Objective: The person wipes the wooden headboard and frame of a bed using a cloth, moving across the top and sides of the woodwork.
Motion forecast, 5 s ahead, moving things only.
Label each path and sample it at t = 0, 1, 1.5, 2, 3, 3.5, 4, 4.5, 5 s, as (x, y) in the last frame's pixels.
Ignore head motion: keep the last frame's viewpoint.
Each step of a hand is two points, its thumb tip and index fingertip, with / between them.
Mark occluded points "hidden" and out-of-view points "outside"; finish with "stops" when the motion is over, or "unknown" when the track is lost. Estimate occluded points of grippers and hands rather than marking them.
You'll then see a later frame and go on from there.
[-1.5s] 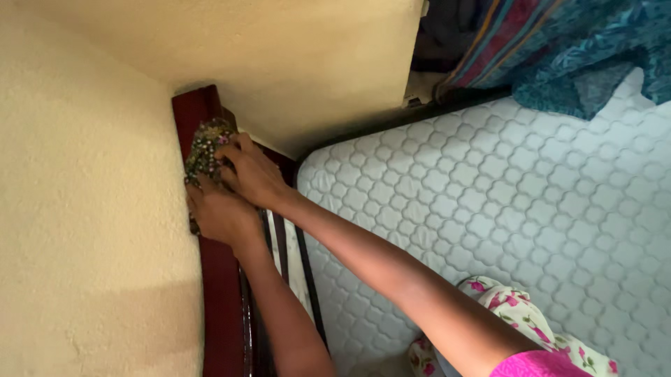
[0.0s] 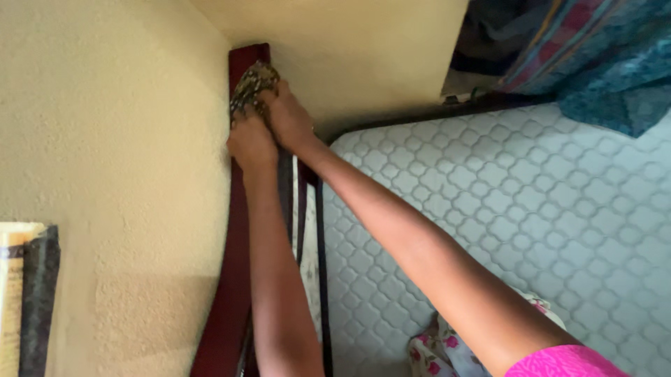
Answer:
dark patterned cloth: (254, 89) (248, 233) (273, 134) (276, 92) (263, 165) (231, 260) (211, 345) (225, 262) (230, 191)
left hand: (254, 119)/(250, 112) (257, 249)/(243, 232) (282, 151)/(273, 133) (284, 105)/(283, 85) (288, 176)/(277, 155) (258, 266)/(244, 245) outside/(200, 359) (241, 290)/(221, 266) (251, 215)/(231, 197)
right hand: (265, 108)/(261, 98) (259, 257)/(262, 238) (284, 160)/(292, 129) (282, 120)/(286, 102) (291, 227)/(289, 207) (256, 333)/(257, 286) (247, 355)/(241, 326) (261, 255)/(237, 246) (257, 192)/(249, 187)

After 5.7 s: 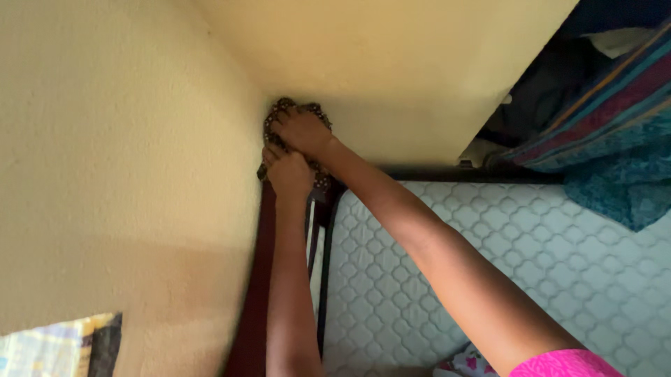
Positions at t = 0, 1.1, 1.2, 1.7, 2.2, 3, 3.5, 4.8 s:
dark patterned cloth: (288, 134) (277, 183) (275, 183) (267, 219) (271, 219) (279, 257) (269, 290) outside
left hand: (303, 162)/(288, 153) (299, 205)/(280, 188) (295, 207)/(280, 191) (288, 243)/(264, 226) (290, 245)/(274, 228) (297, 296)/(285, 274) (297, 323)/(279, 305) outside
right hand: (284, 136)/(281, 129) (284, 193)/(275, 168) (285, 195)/(277, 170) (272, 229)/(265, 204) (278, 228)/(271, 202) (288, 267)/(277, 242) (284, 293)/(269, 272) outside

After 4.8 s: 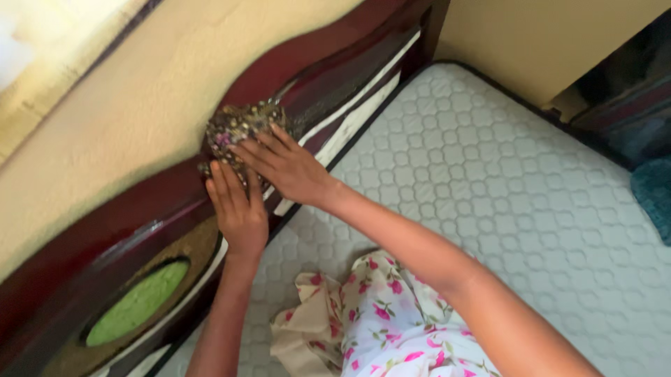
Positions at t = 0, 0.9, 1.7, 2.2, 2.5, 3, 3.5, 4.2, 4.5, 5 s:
dark patterned cloth: (239, 134) (334, 131) (419, 68) (367, 109) (360, 120) (393, 94) (440, 18) (392, 106) (364, 140) (337, 160)
left hand: (248, 184)/(247, 166) (327, 150)/(327, 133) (404, 77)/(405, 58) (355, 133)/(360, 113) (351, 133)/(355, 113) (381, 121)/(386, 103) (441, 40)/(445, 23) (386, 131)/(389, 112) (358, 166)/(359, 150) (340, 173)/(343, 156)
right hand: (263, 169)/(239, 144) (329, 141)/(326, 129) (401, 89)/(409, 73) (354, 133)/(359, 112) (354, 136)/(363, 120) (391, 97)/(387, 94) (446, 43)/(434, 37) (388, 121)/(386, 114) (360, 153)/(359, 141) (349, 162)/(343, 154)

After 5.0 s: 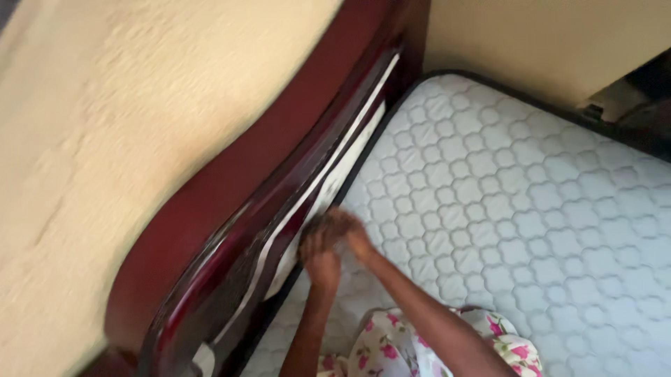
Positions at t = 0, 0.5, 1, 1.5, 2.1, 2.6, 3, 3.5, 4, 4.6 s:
dark patterned cloth: (323, 224) (321, 201) (288, 234) (270, 249) (262, 287) (236, 337) (293, 268) (265, 324) (325, 220) (237, 370)
left hand: (329, 243)/(328, 223) (321, 234)/(322, 214) (296, 257)/(298, 241) (269, 284)/(259, 264) (273, 299)/(262, 295) (244, 365)/(232, 350) (286, 311)/(283, 292) (279, 346)/(270, 335) (323, 248)/(319, 233) outside
right hand: (338, 221)/(330, 210) (316, 216)/(330, 191) (305, 216)/(302, 212) (276, 258)/(275, 223) (269, 297)/(256, 287) (243, 326)/(236, 323) (297, 268)/(304, 257) (273, 313)/(272, 306) (326, 203)/(336, 186) (261, 337)/(261, 333)

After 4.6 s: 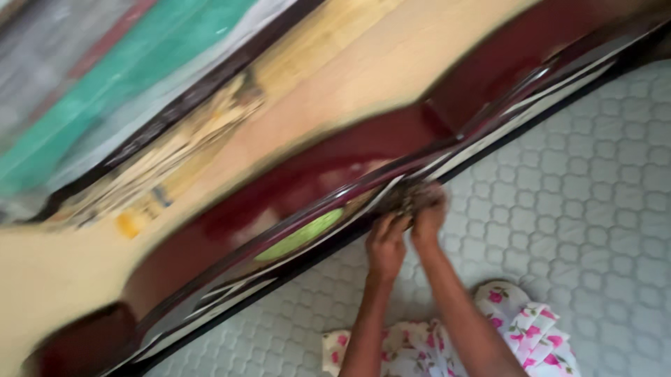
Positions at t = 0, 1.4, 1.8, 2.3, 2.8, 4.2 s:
dark patterned cloth: (407, 199) (297, 241) (400, 181) (318, 194) (400, 102) (251, 217)
left hand: (397, 227)/(405, 217) (290, 274)/(291, 257) (384, 231)/(384, 217) (305, 246)/(307, 235) (400, 179)/(404, 161) (290, 257)/(273, 245)
right hand: (423, 190)/(423, 188) (291, 236)/(315, 216) (417, 184)/(439, 168) (315, 199)/(323, 185) (409, 108)/(405, 92) (249, 258)/(231, 246)

